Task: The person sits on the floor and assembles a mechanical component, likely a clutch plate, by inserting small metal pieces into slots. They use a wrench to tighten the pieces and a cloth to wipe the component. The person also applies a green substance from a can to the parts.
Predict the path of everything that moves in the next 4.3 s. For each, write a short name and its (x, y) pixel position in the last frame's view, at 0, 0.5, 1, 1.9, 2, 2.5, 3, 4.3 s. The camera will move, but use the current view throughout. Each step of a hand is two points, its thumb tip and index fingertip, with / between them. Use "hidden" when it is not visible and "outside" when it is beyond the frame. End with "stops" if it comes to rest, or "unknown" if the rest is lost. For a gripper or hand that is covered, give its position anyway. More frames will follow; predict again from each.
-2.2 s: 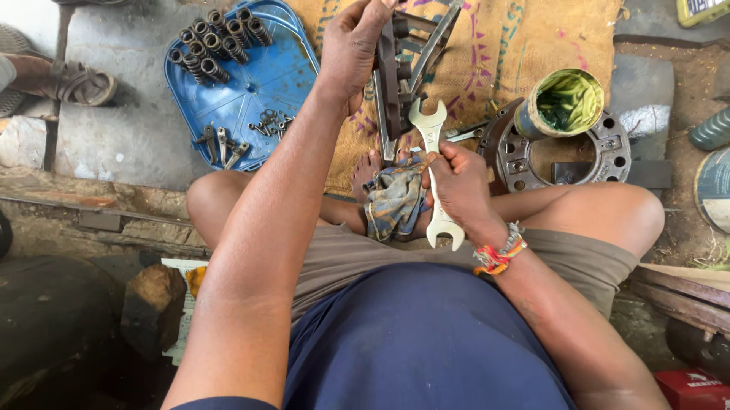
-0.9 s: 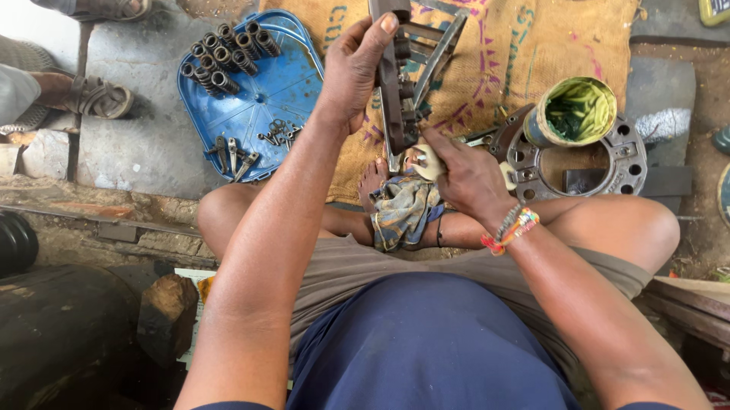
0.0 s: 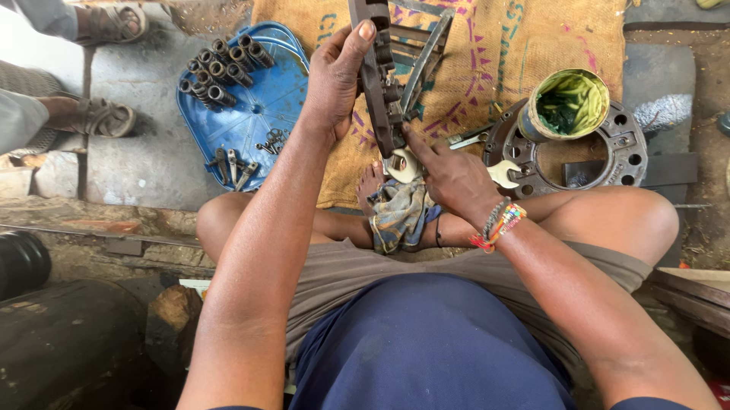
silver double open-ended wrench: (452, 170) (463, 181) (429, 179) (430, 182) (426, 183) (429, 191) (449, 175) (442, 139)
left hand: (365, 37)/(370, 24) (362, 33)/(372, 38) (358, 33)/(367, 33) (356, 33)/(364, 29) (356, 33)/(367, 32) (358, 30)/(370, 32) (358, 35)/(370, 33) (363, 40)/(376, 43)
right hand: (432, 175)/(409, 129) (437, 188)/(412, 159) (413, 163)/(405, 139) (422, 158)/(409, 143) (419, 155)/(409, 137) (421, 168)/(405, 155) (422, 177)/(402, 136) (414, 101)/(412, 107)

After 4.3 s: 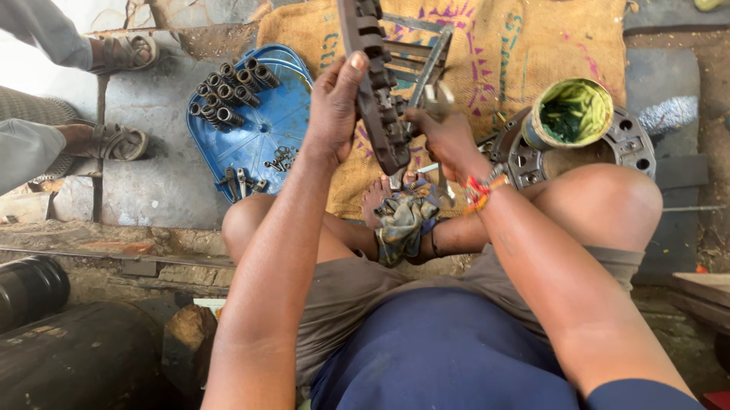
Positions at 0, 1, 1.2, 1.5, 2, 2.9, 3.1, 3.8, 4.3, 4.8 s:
round metal clutch pressure plate: (374, 84) (372, 73) (376, 76) (370, 79) (368, 76) (353, 83) (348, 73) (363, 77) (368, 76) (375, 75)
silver double open-ended wrench: (441, 148) (452, 174) (437, 130) (452, 157) (431, 131) (393, 117) (436, 129) (410, 160) (401, 145) (394, 136)
left hand: (358, 59)/(371, 58) (354, 57)/(367, 57) (360, 60)/(372, 61) (355, 62)/(368, 59) (350, 67)/(369, 63) (325, 27)/(362, 37) (322, 60)/(350, 54) outside/(368, 11) (364, 73)/(357, 58) (376, 42)/(366, 27)
right hand: (412, 112)/(410, 117) (438, 151)/(440, 168) (405, 117)/(416, 129) (420, 142)/(425, 144) (418, 119)/(411, 134) (399, 129)/(402, 135) (427, 121)/(423, 128) (412, 151)/(410, 155) (410, 142)/(405, 153) (412, 142)/(403, 156)

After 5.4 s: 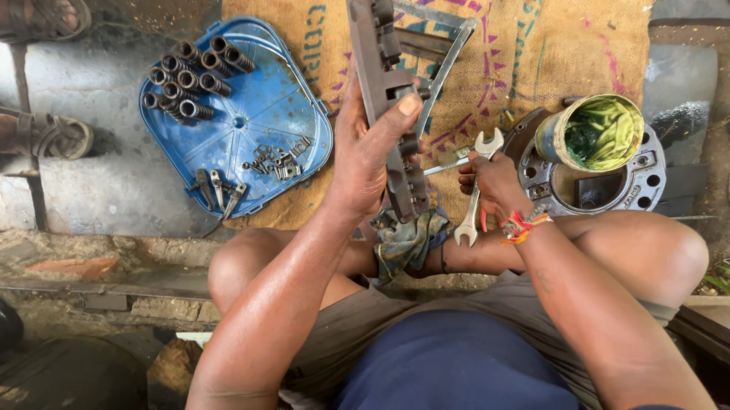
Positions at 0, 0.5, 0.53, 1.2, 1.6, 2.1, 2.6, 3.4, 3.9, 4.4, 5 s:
round metal clutch pressure plate: (387, 100) (390, 90) (391, 90) (390, 89) (388, 101) (390, 106) (398, 104) (409, 101) (408, 96) (396, 97) (395, 97)
silver double open-ended wrench: (477, 188) (465, 182) (465, 180) (451, 167) stops
dirty blue-grey patterned cloth: (408, 243) (408, 243) (408, 243) (428, 218) (456, 174) (447, 206) (458, 231) (393, 224) stops
left hand: (413, 101)/(395, 64) (426, 98)/(369, 34) (426, 100)/(370, 37) (424, 99)/(364, 44) (414, 101)/(374, 47) (405, 98)/(383, 49) (419, 105)/(385, 46) (443, 116)/(377, 45) (438, 102)/(385, 36) (416, 98)/(371, 36) (407, 94)/(368, 39)
right hand: (470, 153)/(469, 158) (458, 162)/(456, 162) (457, 162)/(457, 160) (450, 188)/(450, 181) (434, 229)/(436, 214) (452, 212)/(459, 209) (454, 273)/(443, 248) (432, 179)/(411, 182) (442, 180)/(420, 181) (440, 187)/(421, 184) (446, 187)/(430, 182)

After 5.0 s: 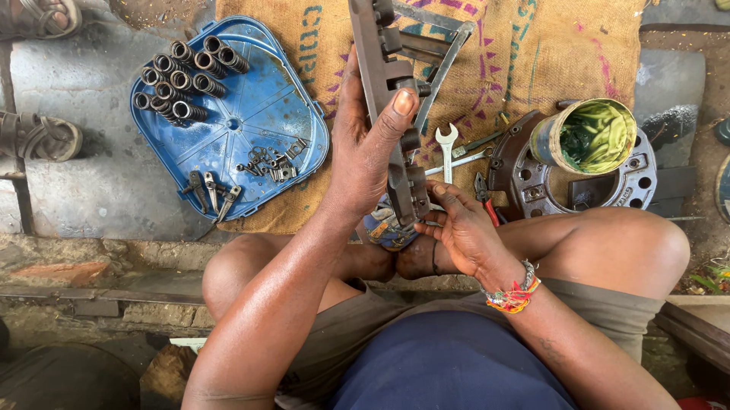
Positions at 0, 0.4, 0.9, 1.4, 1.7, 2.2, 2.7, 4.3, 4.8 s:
round metal clutch pressure plate: (391, 102) (405, 102) (396, 104) (390, 106) (386, 108) (395, 106) (400, 108) (363, 100) (362, 89)
small dark metal release lever: (197, 191) (197, 191) (197, 191) (197, 191) (197, 191) (197, 191) (197, 191) hidden (194, 177)
left hand: (405, 103)/(365, 45) (435, 109)/(371, 43) (425, 129)/(379, 53) (402, 115)/(361, 54) (398, 115)/(364, 54) (423, 113)/(366, 52) (430, 118)/(381, 51) (135, 117)/(133, 82) (209, 190)/(197, 191)
right hand: (440, 191)/(425, 186) (443, 190)/(426, 185) (424, 211)/(417, 185) (443, 199)/(427, 184) (453, 190)/(433, 179) (475, 162)/(460, 140) (452, 124)/(448, 75) (373, 107)/(392, 30) unknown

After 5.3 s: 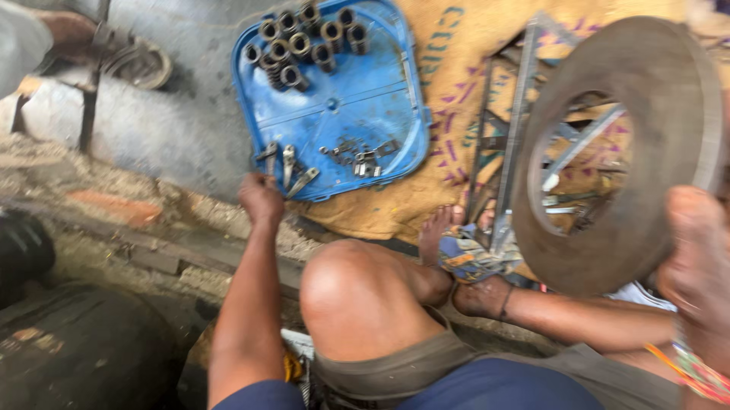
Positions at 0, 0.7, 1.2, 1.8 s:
round metal clutch pressure plate: (610, 159) (663, 235) (682, 238) (617, 206)
small dark metal release lever: (270, 163) (659, 189) (685, 215) outside
left hand: (267, 178)/(264, 177) (678, 231)/(650, 224) outside/(703, 188) (624, 187)/(636, 205)
right hand: (671, 207)/outside (622, 232)/(682, 198) (671, 232)/(687, 215) outside

